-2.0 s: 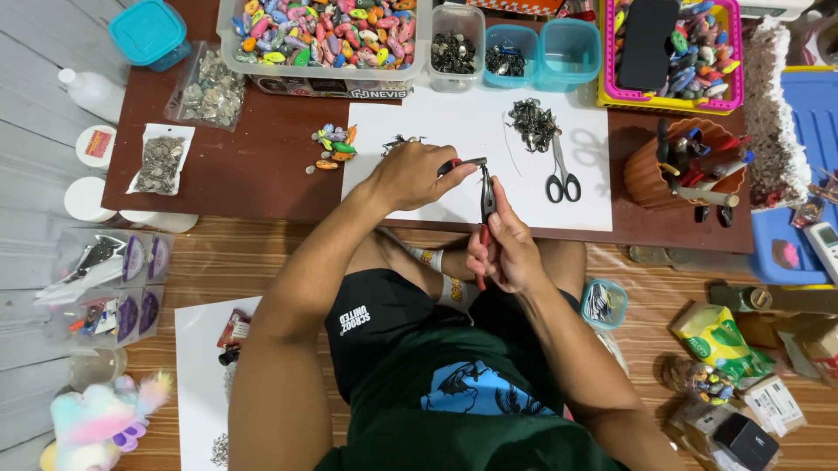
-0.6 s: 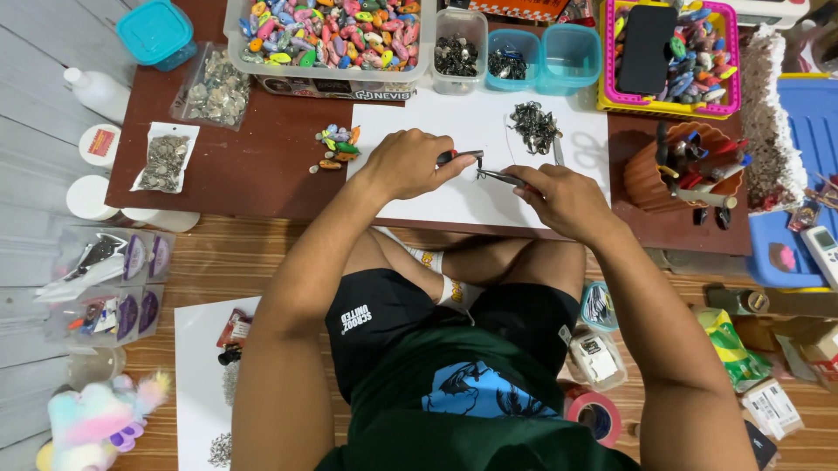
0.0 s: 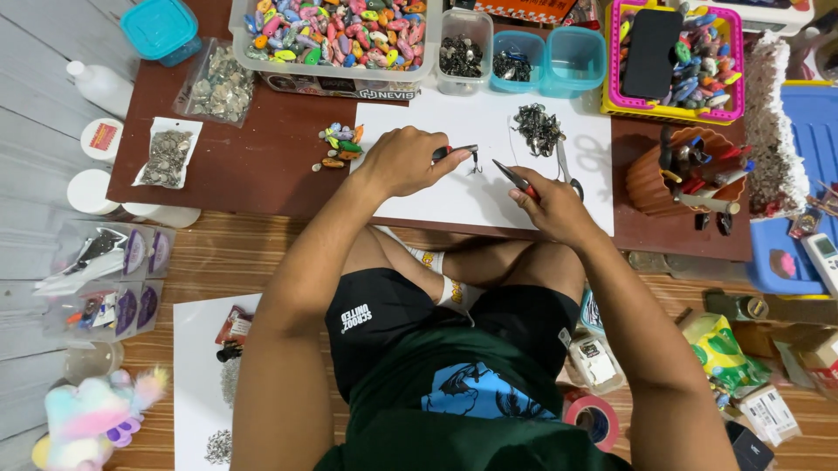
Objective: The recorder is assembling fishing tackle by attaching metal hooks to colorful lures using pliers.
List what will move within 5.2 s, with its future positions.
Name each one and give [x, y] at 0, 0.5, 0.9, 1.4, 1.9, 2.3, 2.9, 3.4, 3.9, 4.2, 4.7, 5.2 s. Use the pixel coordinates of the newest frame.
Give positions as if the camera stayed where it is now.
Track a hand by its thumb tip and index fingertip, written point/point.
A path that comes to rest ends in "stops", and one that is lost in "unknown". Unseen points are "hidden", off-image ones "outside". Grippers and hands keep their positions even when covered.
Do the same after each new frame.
small red-handled pliers: [444, 152] [417, 142] [387, 144] [461, 131] [517, 126] [527, 131] [513, 122] [512, 122] [496, 135] [453, 163] [457, 168] [472, 186]
red-handled long-nose pliers: [522, 184] [529, 177] [542, 171] [554, 169] [561, 172] [561, 172] [559, 170] [560, 171] [559, 172] [558, 174] [549, 178] [520, 199]
metal hook with swivel: [475, 162] [446, 152] [415, 147] hidden hidden hidden hidden hidden hidden hidden hidden hidden
metal hook with swivel: hidden hidden hidden hidden hidden hidden hidden hidden [513, 151] [477, 169] [480, 174] [491, 191]
left hand: [462, 154]/[435, 162] [432, 144]/[406, 153] [398, 148]/[375, 148] [471, 140]/[467, 133] [519, 139]/[531, 133] [521, 138]/[527, 130] [514, 134]/[508, 134] [520, 140]/[516, 143] [512, 140]/[507, 147] [475, 164]/[474, 167] [481, 177]/[475, 173] [485, 198]/[484, 190]
right hand: [515, 196]/[510, 173] [517, 187]/[510, 175] [534, 180]/[524, 166] [545, 179]/[535, 168] [552, 178]/[548, 180] [552, 180]/[548, 181] [552, 178]/[546, 177] [553, 178]/[546, 177] [550, 179]/[544, 175] [548, 180]/[542, 176] [540, 179]/[530, 170] [492, 200]/[496, 197]

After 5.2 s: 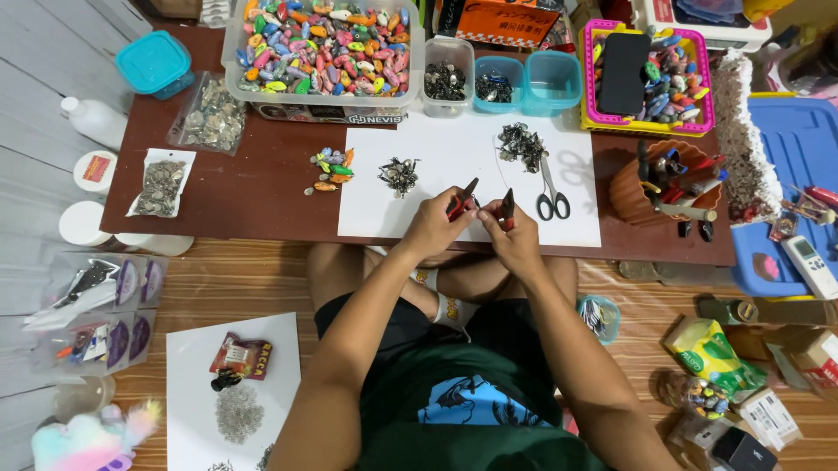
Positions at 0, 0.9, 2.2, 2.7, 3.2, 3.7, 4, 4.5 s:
small red-handled pliers: [460, 203] [458, 197] [434, 172] [435, 177] [436, 176] [436, 177] [434, 174] [428, 165]
red-handled long-nose pliers: [507, 213] [522, 232] [484, 226] [466, 227] [470, 219] [473, 222] [469, 218] [464, 236]
metal hook with swivel: [478, 207] [489, 201] [462, 181] [463, 182] [465, 179] [466, 181] [462, 178] [459, 175]
left hand: [473, 213]/[471, 207] [460, 200]/[456, 210] [443, 176]/[419, 179] [446, 180]/[422, 182] [449, 177]/[427, 183] [448, 178]/[427, 182] [448, 176]/[427, 182] [440, 167]/[419, 172]
right hand: [479, 216]/[483, 212] [498, 206]/[498, 211] [475, 237]/[484, 195] [460, 242]/[475, 188] [475, 225]/[478, 186] [481, 224]/[483, 185] [470, 225]/[479, 183] [463, 250]/[472, 199]

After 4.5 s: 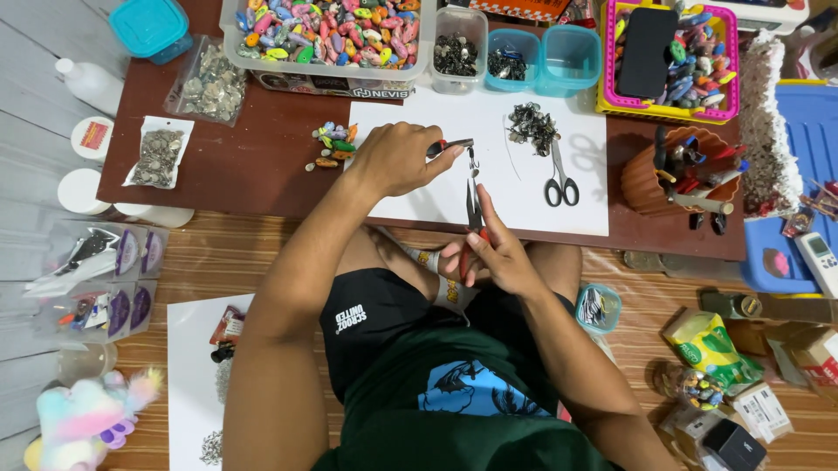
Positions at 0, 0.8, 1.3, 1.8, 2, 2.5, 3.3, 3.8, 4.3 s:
small red-handled pliers: [440, 147] [442, 157] [443, 158] [435, 150] [435, 148] [443, 149] [446, 152] [431, 146] [420, 141]
red-handled long-nose pliers: [474, 222] [520, 184] [512, 185] [508, 196] [509, 204] [492, 220] [492, 213] [497, 212] [510, 181]
metal hook with swivel: [473, 158] [471, 170] [471, 177] [466, 159] [468, 157] [473, 161] [473, 162] [461, 156] [451, 146]
left hand: [453, 149]/[431, 153] [455, 159]/[431, 163] [455, 160]/[431, 164] [448, 152]/[425, 160] [449, 150]/[426, 158] [456, 154]/[431, 152] [459, 158]/[434, 154] [446, 145]/[421, 152] [433, 139]/[409, 153]
right hand: [472, 236]/[484, 184] [518, 188]/[512, 172] [509, 193]/[505, 177] [499, 213]/[491, 184] [502, 215]/[493, 184] [497, 226]/[488, 183] [481, 232]/[479, 174] [502, 231]/[492, 178] [510, 195]/[501, 170]

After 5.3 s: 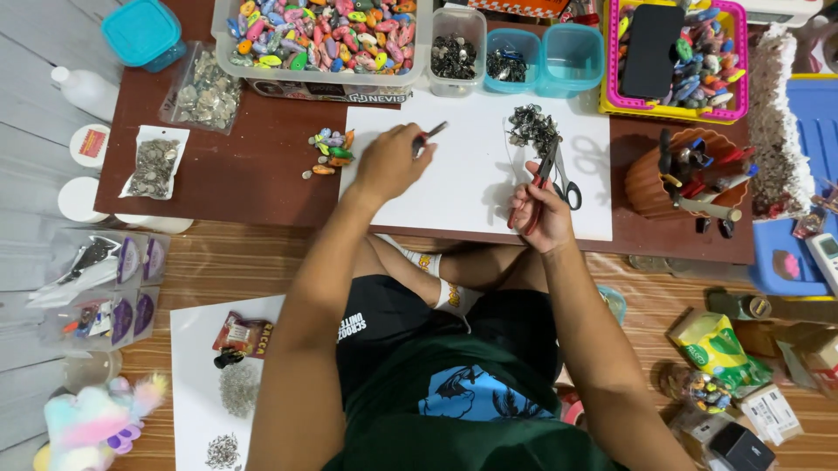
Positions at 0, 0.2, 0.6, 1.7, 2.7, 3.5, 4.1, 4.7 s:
small red-handled pliers: [422, 140] [474, 142] [495, 116] [509, 101] [509, 104] [516, 111] [521, 110] [501, 100]
left hand: [432, 148]/[418, 145] [490, 152]/[485, 146] [509, 120]/[507, 115] [514, 109]/[507, 107] [510, 114]/[510, 106] [507, 117]/[511, 110] [515, 118]/[513, 121] [509, 111]/[500, 113]
right hand: [532, 187]/[530, 165] [536, 185]/[535, 168] [540, 181]/[543, 177] [535, 184]/[530, 166] stops

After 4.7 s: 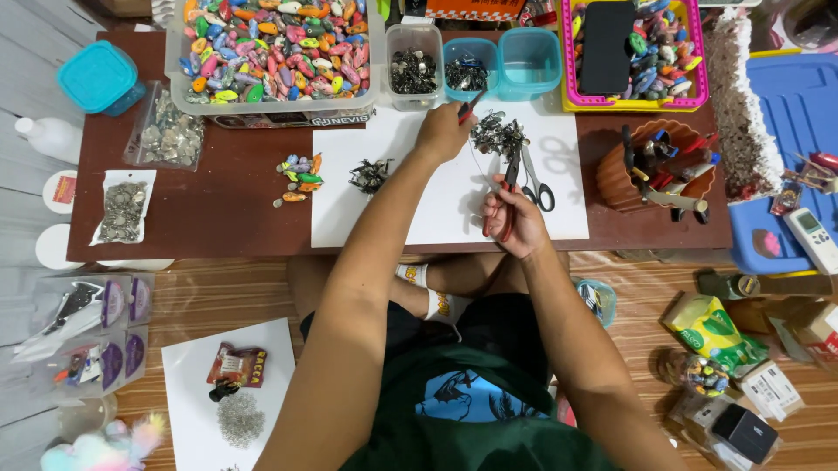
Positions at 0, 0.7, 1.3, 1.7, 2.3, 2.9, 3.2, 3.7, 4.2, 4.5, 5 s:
left hand: [474, 121]/[466, 123] [482, 115]/[476, 115] [490, 114]/[484, 117] [483, 130]/[480, 121] [481, 128]/[474, 125] [475, 123]/[472, 121] [473, 118]/[470, 115] [466, 117]/[465, 114] [466, 108]/[466, 104] [473, 114]/[475, 106] [479, 112]/[477, 107]

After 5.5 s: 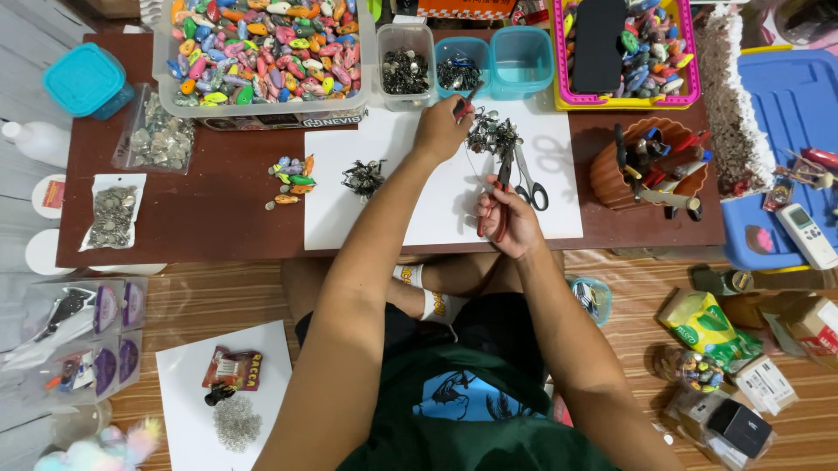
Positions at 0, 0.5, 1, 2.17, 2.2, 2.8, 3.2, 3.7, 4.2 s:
small red-handled pliers: [463, 107] [420, 144] [418, 172] [414, 174] [414, 174] [417, 189] [432, 219] [426, 203] [435, 205]
red-handled long-nose pliers: [503, 181] [505, 185] [481, 174] [492, 169] [493, 169] [512, 194] [488, 213] [499, 224] [514, 224]
metal hook with swivel: hidden [453, 156] [449, 177] [448, 179] [448, 179] [445, 182] [453, 200] [463, 204] [467, 203]
left hand: [472, 119]/[473, 114] [444, 150]/[442, 149] [440, 175]/[438, 172] [439, 178]/[434, 174] [439, 179]/[434, 174] [449, 190]/[435, 187] [450, 207]/[443, 207] [440, 212]/[437, 204] [435, 214]/[437, 214]
right hand: [498, 191]/[488, 177] [485, 190]/[485, 175] [455, 184]/[457, 178] [474, 169]/[475, 171] [475, 168]/[475, 170] [501, 185]/[501, 168] [454, 213]/[458, 212] [462, 215]/[469, 216] [470, 217]/[479, 221]

